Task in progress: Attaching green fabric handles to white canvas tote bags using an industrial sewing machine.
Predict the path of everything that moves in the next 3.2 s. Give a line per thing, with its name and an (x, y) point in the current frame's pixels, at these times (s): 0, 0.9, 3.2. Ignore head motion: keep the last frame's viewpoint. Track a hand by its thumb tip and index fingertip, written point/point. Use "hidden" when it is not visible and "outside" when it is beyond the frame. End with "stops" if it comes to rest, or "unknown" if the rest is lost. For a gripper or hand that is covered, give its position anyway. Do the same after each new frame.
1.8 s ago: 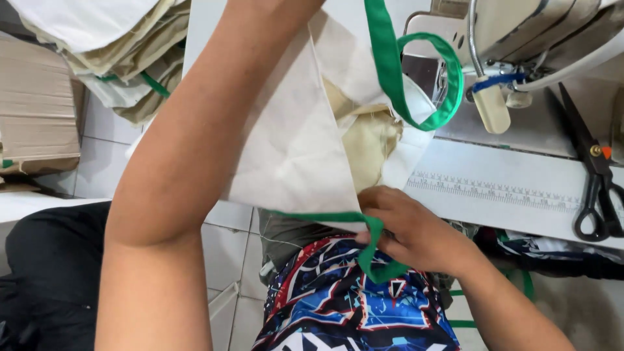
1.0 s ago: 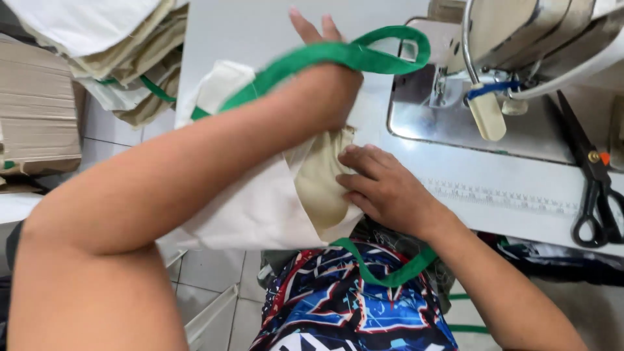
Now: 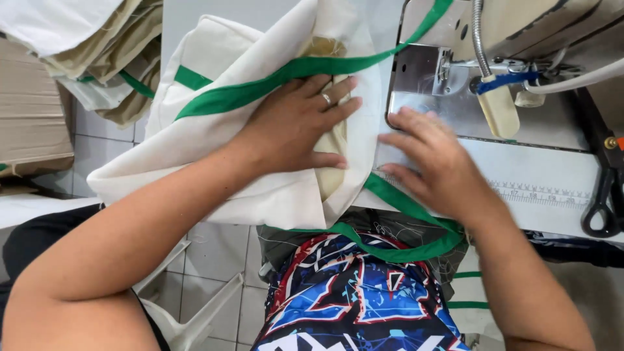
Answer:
white canvas tote bag with green handles: (249, 122) (256, 94) (288, 121)
left hand: (341, 166)/(357, 104) (378, 138)/(381, 69) (368, 192)/(398, 116)
right hand: (386, 163)/(380, 139) (331, 204)/(329, 210) unknown

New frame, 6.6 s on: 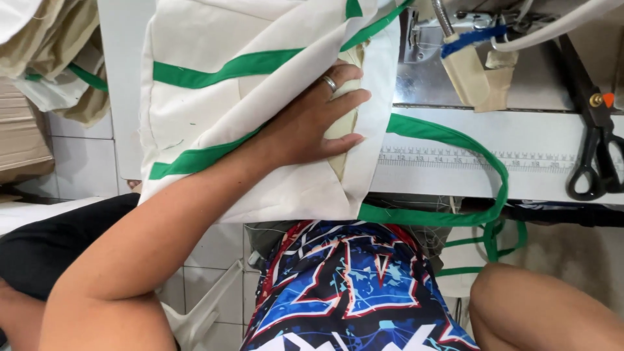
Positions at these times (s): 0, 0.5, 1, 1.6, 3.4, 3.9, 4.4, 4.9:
white canvas tote bag with green handles: (258, 105) (258, 96) (249, 77) (242, 75) (266, 77) (257, 79) (242, 99) (242, 99)
left hand: (359, 139)/(363, 99) (365, 108)/(366, 67) (359, 74)/(362, 40) (333, 104)/outside (382, 134)/(396, 93) (362, 166)/(372, 131) outside (426, 153)/(447, 158)

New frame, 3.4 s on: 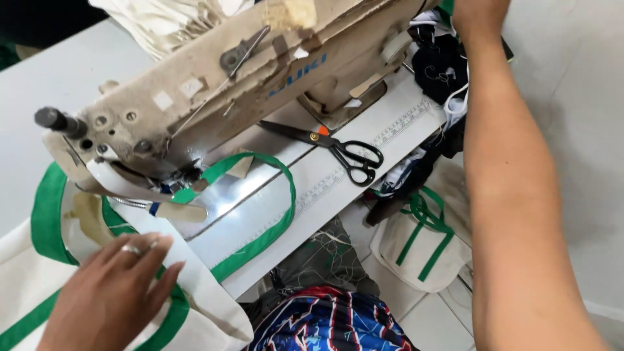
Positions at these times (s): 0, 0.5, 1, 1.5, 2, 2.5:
white canvas tote bag with green handles: (88, 292) (82, 299) (76, 325) stops
green fabric zipper panel: hidden hidden (457, 73) (191, 331) (152, 312) (150, 270)
left hand: (181, 272)/(171, 240) (186, 303)/(178, 273) outside/(260, 270) (152, 296)/(175, 284) (94, 289)/(96, 304) (109, 231)/(105, 233)

